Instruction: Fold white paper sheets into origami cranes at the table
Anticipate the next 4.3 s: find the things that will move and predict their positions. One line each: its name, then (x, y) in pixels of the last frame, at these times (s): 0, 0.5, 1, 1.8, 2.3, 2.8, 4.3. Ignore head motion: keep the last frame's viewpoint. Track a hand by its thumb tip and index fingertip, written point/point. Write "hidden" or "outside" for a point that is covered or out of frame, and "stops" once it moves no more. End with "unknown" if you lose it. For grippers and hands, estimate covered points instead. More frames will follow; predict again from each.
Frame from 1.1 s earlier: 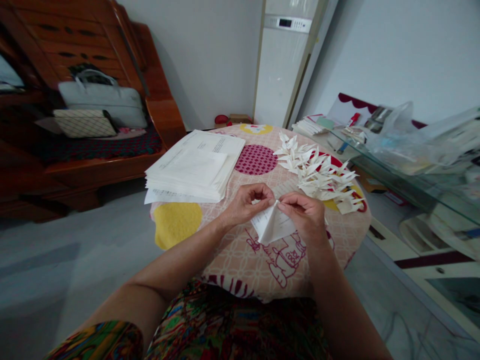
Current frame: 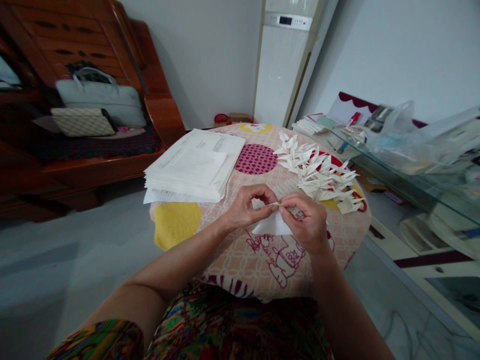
folded white paper sheet: (272, 223) (274, 225) (274, 227) (270, 213) (271, 213) (272, 213) (275, 213)
left hand: (280, 209)/(275, 206) (276, 206)/(272, 207) (278, 205)/(273, 208) (267, 198)/(265, 192) (268, 203)/(263, 187) (262, 205)/(263, 190) (263, 223)/(276, 221)

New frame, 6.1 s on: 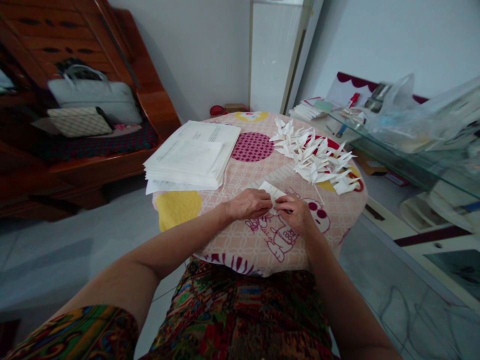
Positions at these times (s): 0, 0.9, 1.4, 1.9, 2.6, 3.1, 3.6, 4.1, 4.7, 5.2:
folded white paper sheet: (273, 195) (273, 196) (270, 198) (271, 201) (272, 203) (271, 200) (267, 199) (268, 198) (263, 180) (264, 174)
left hand: (269, 210)/(268, 212) (265, 212)/(270, 205) (263, 194)/(269, 191) (265, 198)/(275, 192) (269, 201)/(277, 191) (266, 200)/(273, 190) (260, 193)/(270, 186) (262, 193)/(264, 183) (266, 168)/(261, 168) (264, 168)/(261, 170)
right hand: (280, 210)/(272, 212) (281, 213)/(268, 212) (281, 213)/(269, 210) (283, 208)/(274, 201) (281, 203)/(269, 196) (287, 205)/(275, 199) (284, 210)/(270, 205) (275, 193)/(273, 191) (267, 174)/(274, 179) (268, 171)/(275, 180)

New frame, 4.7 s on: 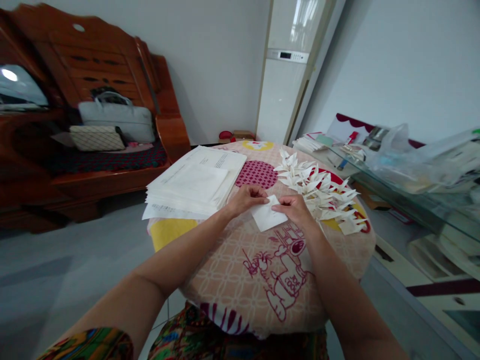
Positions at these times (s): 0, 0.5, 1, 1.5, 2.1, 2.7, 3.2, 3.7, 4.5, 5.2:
folded white paper sheet: (268, 214) (269, 209) (266, 205) (267, 205) (270, 209) (266, 217) (260, 220) (262, 221) (263, 219) (261, 217)
left hand: (271, 203)/(266, 201) (270, 204)/(267, 205) (262, 190)/(255, 193) (263, 191)/(255, 193) (265, 193)/(258, 196) (268, 197)/(260, 204) (262, 205)/(257, 207) (261, 211)/(263, 214) (253, 226)/(267, 221) (254, 238)/(267, 240)
right hand: (271, 208)/(278, 213) (273, 207)/(280, 217) (276, 206)/(280, 195) (282, 203)/(283, 203) (286, 200)/(288, 205) (280, 204)/(285, 205) (274, 216)/(271, 216) (273, 217)/(270, 217) (274, 221)/(265, 225) (275, 222)/(266, 226)

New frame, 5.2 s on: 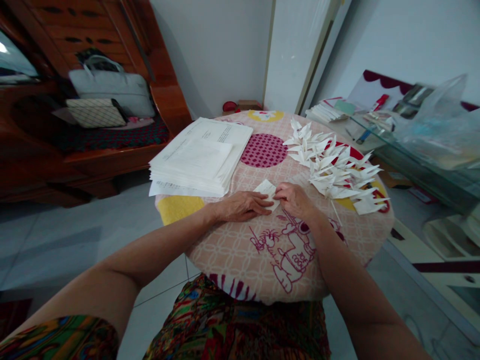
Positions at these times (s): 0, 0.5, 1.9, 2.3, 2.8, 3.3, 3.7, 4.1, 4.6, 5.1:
left hand: (260, 215)/(273, 217) (263, 207)/(271, 204) (260, 197)/(263, 185) (254, 194)/(257, 188) (255, 191)/(258, 188) (255, 193)/(256, 195) stops
right hand: (282, 200)/(272, 204) (282, 202)/(269, 201) (277, 198)/(276, 199) (277, 199)/(273, 200) (264, 212)/(269, 210) (267, 213)/(269, 215) stops

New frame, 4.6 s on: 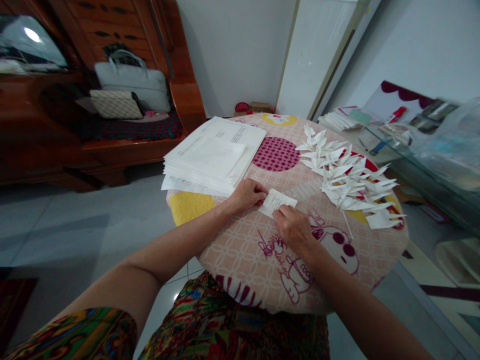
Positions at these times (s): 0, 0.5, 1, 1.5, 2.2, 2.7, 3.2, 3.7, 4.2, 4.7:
left hand: (264, 196)/(268, 196) (264, 197)/(269, 197) (267, 200)/(274, 191) (266, 205)/(270, 203) (268, 196)/(274, 197) (270, 216)/(277, 210) (270, 217)/(270, 219) (272, 219)/(281, 209) (269, 209)/(275, 197) (275, 232)/(283, 216)
right hand: (277, 215)/(276, 220) (276, 217)/(275, 222) (275, 217)/(274, 221) (274, 217)/(274, 220) (274, 217)/(273, 221) (293, 222)/(280, 220) (292, 226)/(276, 223) (291, 228)/(277, 225) (295, 234)/(278, 228) (295, 233)/(280, 229)

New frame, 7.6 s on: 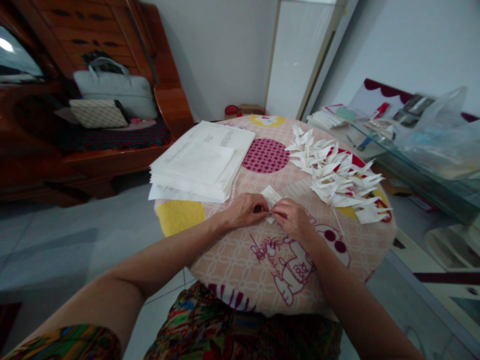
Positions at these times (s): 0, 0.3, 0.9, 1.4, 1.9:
right hand: (273, 213)/(270, 218) (276, 211)/(274, 215) (280, 206)/(279, 210) stops

